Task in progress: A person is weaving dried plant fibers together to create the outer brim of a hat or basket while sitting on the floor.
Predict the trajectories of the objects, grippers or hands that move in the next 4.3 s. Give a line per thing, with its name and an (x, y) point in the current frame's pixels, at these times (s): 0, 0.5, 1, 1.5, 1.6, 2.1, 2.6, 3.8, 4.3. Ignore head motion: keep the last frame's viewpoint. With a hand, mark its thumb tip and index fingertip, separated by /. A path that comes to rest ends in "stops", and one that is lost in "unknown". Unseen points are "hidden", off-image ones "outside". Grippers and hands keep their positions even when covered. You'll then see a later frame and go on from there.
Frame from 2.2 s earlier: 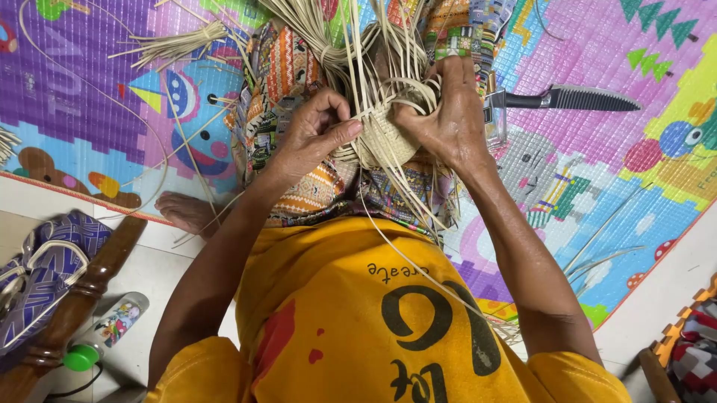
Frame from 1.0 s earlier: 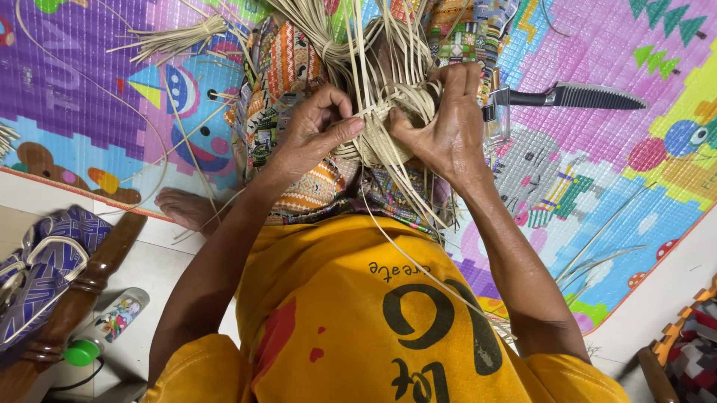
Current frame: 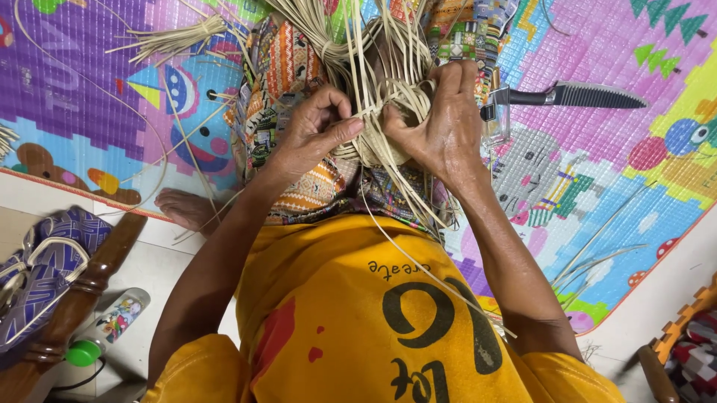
right hand: (395, 108)/(432, 76) (389, 127)/(425, 79) (389, 123)/(429, 79) (383, 118)/(426, 80) (387, 113)/(425, 80) (382, 113)/(424, 79) (381, 119)/(422, 76) (382, 113)/(421, 72) (356, 173)/(385, 124)

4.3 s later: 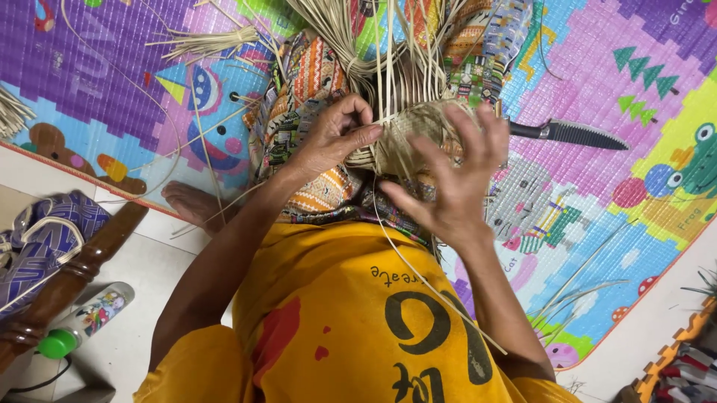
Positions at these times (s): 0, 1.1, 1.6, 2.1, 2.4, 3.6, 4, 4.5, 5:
partly woven straw basket: (408, 132) (395, 134) (392, 136) stops
left hand: (378, 136)/(369, 128) (376, 135)/(367, 127) (377, 136)/(368, 126) (368, 132)/(362, 129) (366, 128)/(362, 126) (364, 128)/(363, 118) (362, 128)/(360, 120) (361, 127)/(359, 122) (363, 121)/(360, 122)
right hand: (376, 177)/(406, 135) (389, 130)/(412, 84) (390, 125)/(410, 83) (386, 139)/(406, 87) (378, 133)/(407, 80) (383, 133)/(406, 75) (379, 133)/(397, 77) (378, 128)/(399, 71) (377, 127)/(385, 109)

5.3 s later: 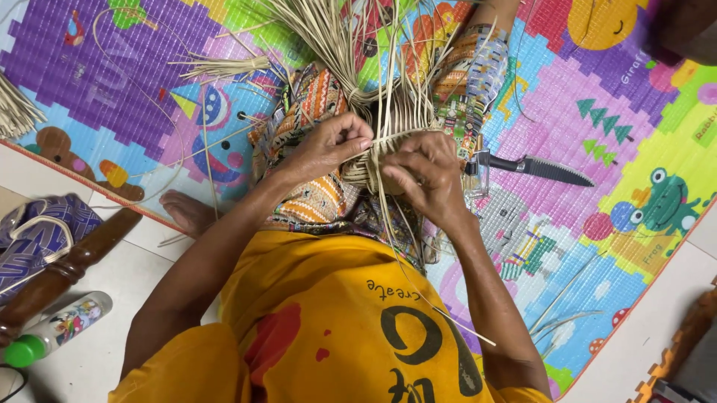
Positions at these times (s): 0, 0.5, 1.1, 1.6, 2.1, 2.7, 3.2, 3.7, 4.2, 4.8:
partly woven straw basket: (392, 154) (391, 161) (387, 164) (403, 155) (406, 161) (401, 160) (395, 174) (394, 162) (396, 163) (402, 155)
left hand: (365, 144)/(367, 142) (366, 147)/(370, 141) (365, 146)/(366, 148) (375, 143)/(362, 144) (383, 152)/(369, 142) (380, 167)/(371, 138) (258, 43)/(249, 40) (246, 184)/(244, 168) (259, 176)/(256, 173) (380, 133)/(380, 110)
right hand: (385, 165)/(386, 162) (382, 144)/(383, 144) (381, 157)/(384, 161) (376, 215)/(374, 217) (438, 154)/(425, 152) (375, 137)/(373, 135) (385, 141)/(387, 154) (374, 139)/(377, 138) (370, 141)/(373, 142) (462, 137)/(493, 99)

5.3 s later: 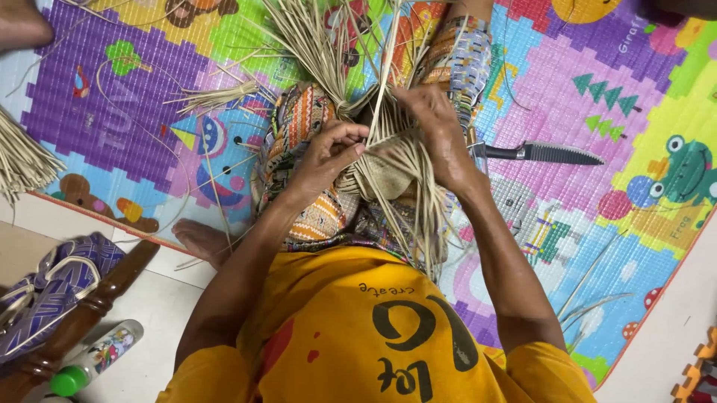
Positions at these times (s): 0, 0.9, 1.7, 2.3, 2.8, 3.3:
left hand: (363, 149)/(367, 132) (361, 148)/(367, 142) (369, 144)/(367, 138) (372, 157)/(375, 104) (375, 142)/(379, 136) (378, 146)/(379, 123)
right hand: (395, 128)/(397, 100) (383, 159)/(382, 168) (377, 168)/(387, 167) (399, 141)/(397, 115) (441, 173)/(395, 153) (387, 138)/(388, 127)

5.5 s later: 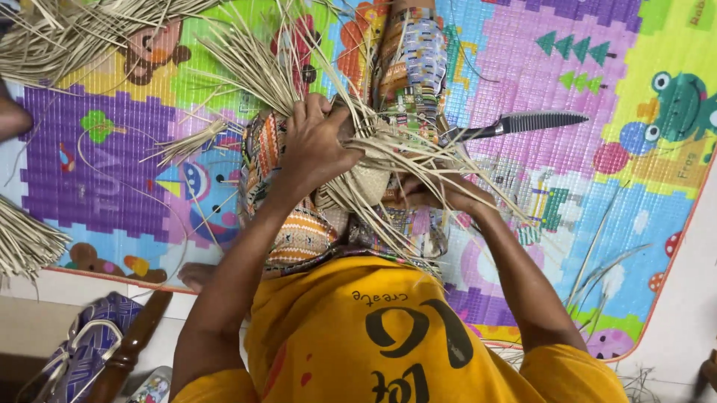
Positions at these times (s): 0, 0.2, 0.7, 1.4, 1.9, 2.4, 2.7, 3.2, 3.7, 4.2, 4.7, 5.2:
partly woven straw basket: (363, 175) (361, 176) (358, 179) (359, 176) (359, 175) (357, 173) (360, 175) (359, 175) (358, 177) (358, 172) (347, 174) (342, 164)
left hand: (352, 152)/(347, 118) (349, 147)/(358, 122) (336, 156)/(342, 118) (351, 148)/(345, 135) (353, 148)/(349, 132) (352, 141)/(348, 130) (352, 140)/(349, 133) (364, 139)/(356, 133) (364, 135)/(351, 129) (358, 132)/(357, 126) (347, 124)/(364, 113) (336, 94)/(353, 76)
right hand: (406, 181)/(400, 184) (448, 127)/(404, 136) (361, 147)/(357, 137) (379, 133)/(366, 128) (385, 147)/(382, 134) (371, 134)/(365, 127) (380, 139)/(379, 128) (392, 135)/(381, 131) (367, 116)/(369, 109) (376, 127)/(375, 115) (376, 181)/(379, 152) (367, 195)/(357, 179)

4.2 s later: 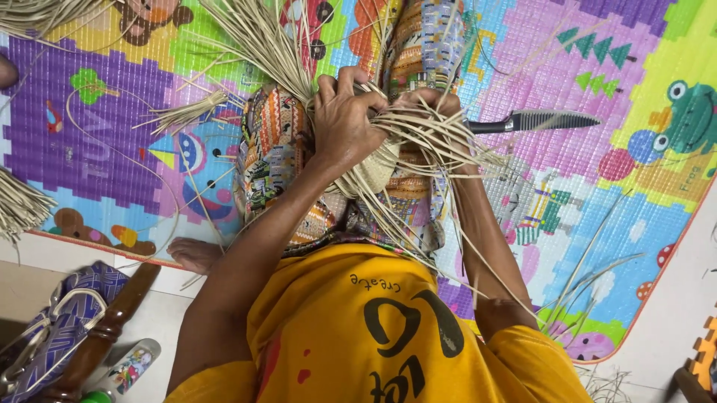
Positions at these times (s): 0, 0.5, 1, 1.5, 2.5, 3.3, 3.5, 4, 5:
partly woven straw basket: (375, 163) (362, 164) (360, 153) (367, 154) (370, 162) (374, 147) stops
left hand: (378, 121)/(378, 115) (366, 111)/(385, 101) (358, 78)/(378, 61) outside (409, 200)/(403, 139) (407, 208)/(416, 164) (407, 206)/(415, 164) (406, 204)/(414, 164) (415, 174)/(402, 136)
right hand: (399, 118)/(399, 105) (392, 174)/(397, 144) (386, 189)/(375, 171) (485, 291)/(473, 293) (462, 244)/(458, 243) (396, 121)/(395, 114) (392, 121)/(392, 111) (399, 119)/(389, 110) (390, 103)/(393, 109)

